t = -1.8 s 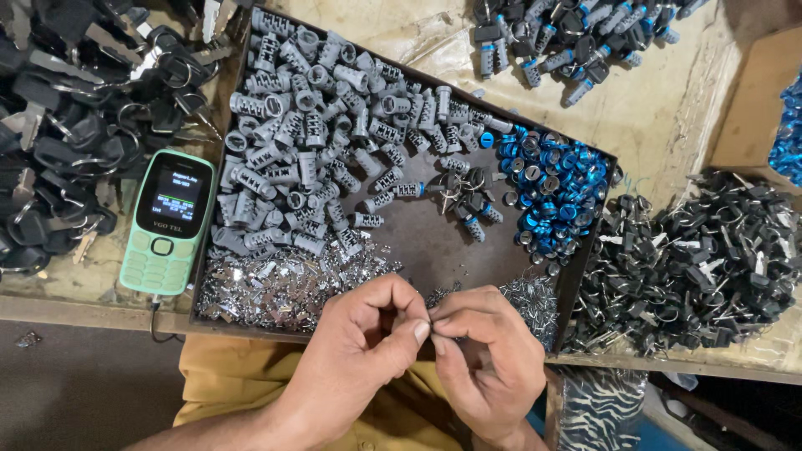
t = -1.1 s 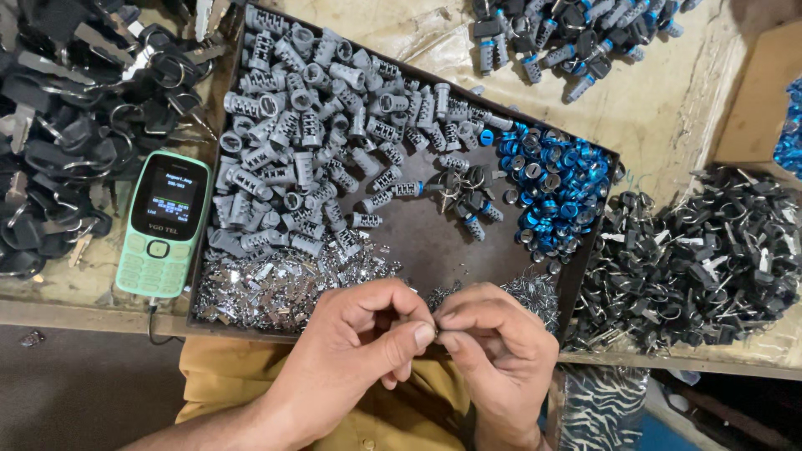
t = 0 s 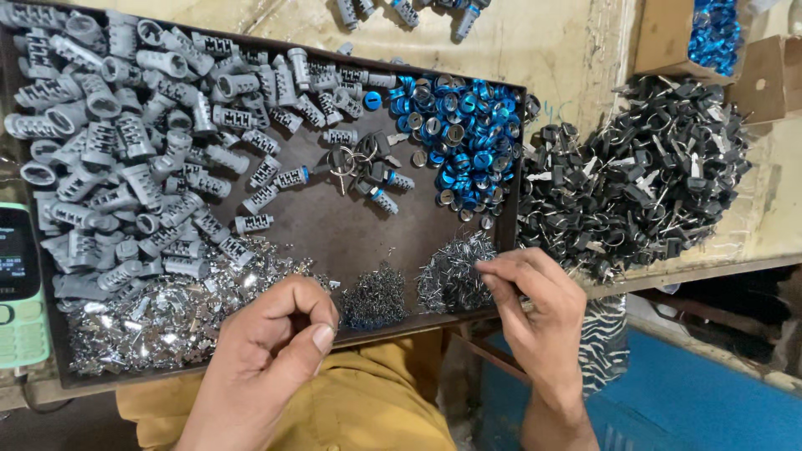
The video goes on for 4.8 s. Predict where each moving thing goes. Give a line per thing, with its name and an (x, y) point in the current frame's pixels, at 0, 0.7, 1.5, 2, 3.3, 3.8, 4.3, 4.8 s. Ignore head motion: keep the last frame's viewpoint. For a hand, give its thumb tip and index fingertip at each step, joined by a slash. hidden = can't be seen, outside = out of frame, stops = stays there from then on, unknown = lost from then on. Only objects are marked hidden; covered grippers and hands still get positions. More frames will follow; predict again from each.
grey slotted lock cylinder: (253, 223) (253, 223) (253, 223) (253, 223) (353, 331) (350, 337) hidden hidden
left hand: (330, 336)/(323, 337) (366, 336)/(358, 343) (353, 325)/(352, 330) (333, 320)/(327, 329) (338, 344)/(319, 346) (342, 341)/(313, 343) (336, 369)/(340, 337) (315, 341)/(315, 330)
right hand: (489, 275)/(485, 263) (446, 312)/(439, 309) (366, 329)/(380, 319) (371, 295)/(382, 275) (359, 324)/(354, 305) (361, 335)/(360, 320) (339, 322)/(364, 315) (430, 165)/(427, 148)

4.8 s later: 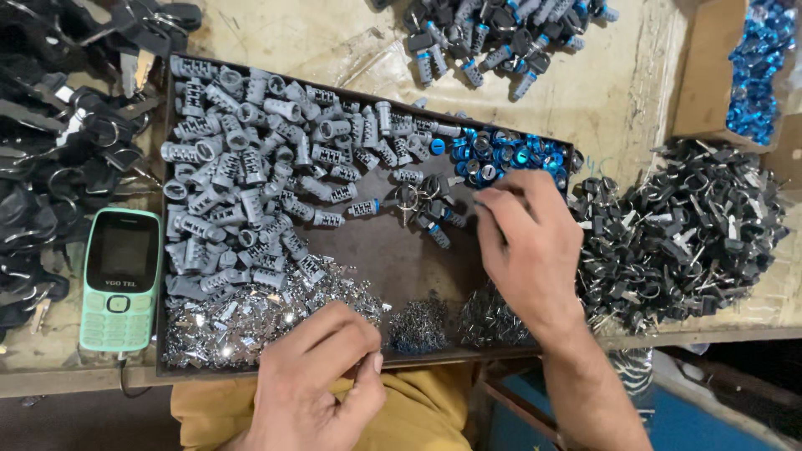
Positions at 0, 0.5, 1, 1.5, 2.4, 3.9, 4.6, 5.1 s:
bunch of black keys with lock cylinders: (421, 200) (421, 200) (421, 200) (404, 202) (439, 296) (436, 361) (435, 375) (442, 368)
grey slotted lock cylinder: hidden hidden hidden (357, 335) (364, 311) hidden (361, 333) (404, 364)
shiny blue lock cap: hidden (416, 341) (393, 338) (368, 335) (375, 312) hidden (378, 338) (413, 367)
left hand: (369, 361)/(371, 351) (401, 367)/(397, 356) (407, 370)/(413, 324) (366, 344)/(365, 325) (375, 321)/(375, 301) (408, 354)/(425, 328) (382, 352)/(385, 325) (397, 361)/(412, 365)
right hand: (484, 209)/(484, 195) (422, 353)/(427, 319) (382, 387)/(400, 343) (416, 214)/(401, 183) (468, 307)/(476, 277) (439, 351)/(447, 336) (434, 375)/(424, 325) (377, 411)/(421, 349)

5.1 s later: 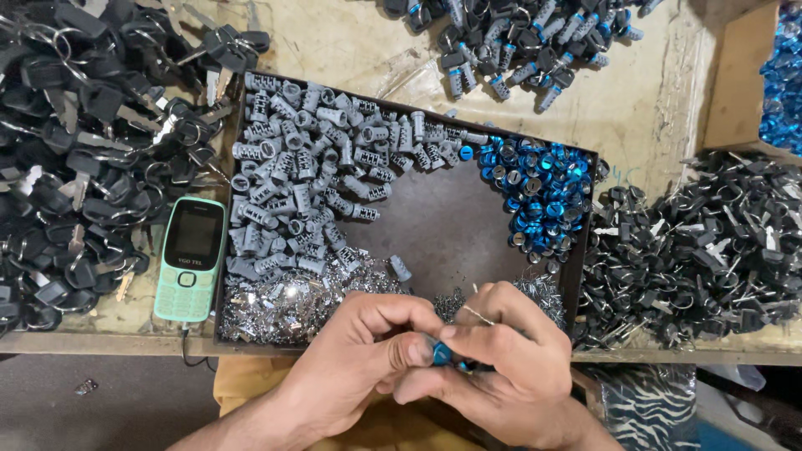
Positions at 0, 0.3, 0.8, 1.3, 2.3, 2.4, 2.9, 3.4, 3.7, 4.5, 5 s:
bunch of black keys with lock cylinders: (469, 357) (458, 366) (455, 303) (455, 208) stops
grey slotted lock cylinder: (432, 351) (406, 328) (436, 292) hidden hidden hidden hidden hidden hidden hidden hidden
shiny blue lock cap: (441, 355) (419, 338) hidden hidden hidden hidden hidden hidden hidden hidden hidden
left hand: (426, 346)/(439, 354) (417, 345)/(420, 325) (416, 375)/(401, 302) (333, 314)/(329, 301) (392, 357)/(386, 344) (403, 384)/(398, 377) (412, 369)/(408, 367) (416, 357)/(408, 361) (427, 349)/(417, 353) (428, 347)/(420, 355) (417, 348)/(409, 352)
right hand: (407, 390)/(450, 332) (462, 342)/(434, 298) (442, 290)/(431, 245) (413, 247)/(411, 223) (402, 351)/(408, 340) (401, 377)/(419, 370) (447, 334)/(467, 308) (477, 273)/(483, 267) (445, 351)/(451, 340) (452, 350)/(453, 334) (518, 330)/(516, 304)

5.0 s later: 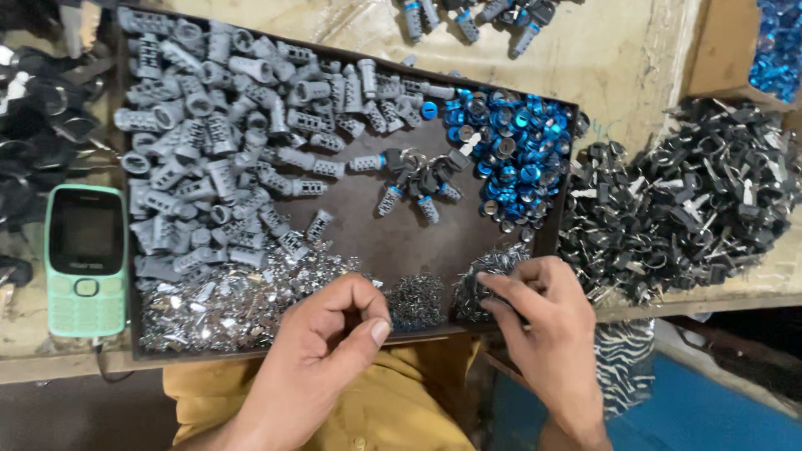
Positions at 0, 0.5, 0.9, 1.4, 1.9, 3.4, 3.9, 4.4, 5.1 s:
left hand: (382, 331)/(373, 337) (376, 346)/(371, 343) (411, 321)/(409, 331) (417, 322)/(416, 328) (443, 327)/(440, 332) (476, 328)/(470, 332) (500, 323)/(493, 327) (514, 323)/(507, 327) (395, 323)/(388, 328)
right hand: (490, 300)/(488, 275) (530, 287)/(532, 281) (428, 333)/(443, 327) (433, 327)/(446, 319) (458, 328)/(468, 318) (484, 336)/(493, 330) (502, 326)/(511, 323) (511, 324)/(523, 320) (398, 215)/(401, 189)

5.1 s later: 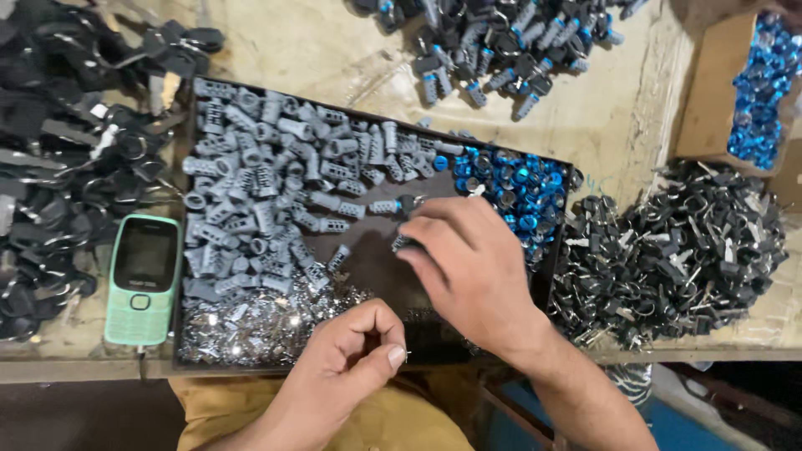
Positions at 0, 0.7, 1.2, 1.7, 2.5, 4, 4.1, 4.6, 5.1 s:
grey slotted lock cylinder: (351, 209) (414, 318) (411, 345) (406, 340) hidden hidden hidden hidden hidden
shiny blue lock cap: (440, 163) (440, 163) (440, 163) (440, 163) (440, 163) hidden hidden (449, 217) (411, 342)
left hand: (401, 352)/(394, 356) (386, 332)/(380, 340) (396, 345)/(382, 350) (393, 343)/(378, 346) (384, 364)/(393, 340) (361, 343)/(357, 338) (366, 348)/(360, 340) (368, 347)/(364, 338) (394, 360)/(390, 353)
right hand: (409, 255)/(414, 234) (422, 326)/(432, 304) (413, 346)/(418, 328) (412, 344)/(419, 327) (392, 341)/(418, 331) (454, 183)/(449, 170) (449, 187)/(448, 173) (463, 225)/(458, 213) (420, 354)/(419, 327)

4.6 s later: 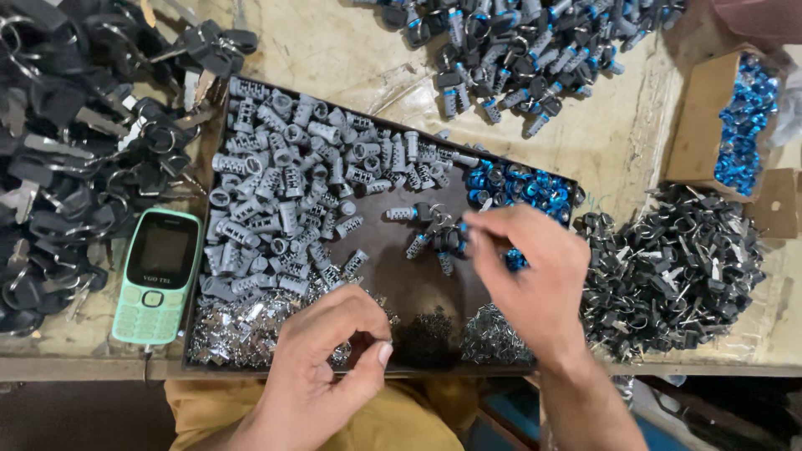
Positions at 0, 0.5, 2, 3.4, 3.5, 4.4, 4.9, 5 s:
bunch of black keys with lock cylinders: (436, 231) (436, 231) (436, 354) (423, 376) (422, 376) (433, 214) stops
grey slotted lock cylinder: hidden hidden (383, 330) (395, 364) (396, 367) hidden hidden hidden
shiny blue lock cap: (465, 227) (422, 350) (399, 336) (403, 369) (404, 372) hidden hidden hidden
left hand: (382, 353)/(378, 343) (407, 366)/(405, 359) (391, 338)/(397, 322) (403, 370)/(406, 346) (396, 365)/(403, 343) (302, 336)/(298, 325) (338, 354)/(335, 344) (345, 359)/(342, 348)
right hand: (475, 235)/(471, 224) (428, 362)/(429, 335) (456, 353)/(456, 333) (431, 358)/(435, 346) (427, 357)/(435, 344) (421, 268)/(418, 257) (393, 298)/(397, 287) (403, 309)/(404, 297)

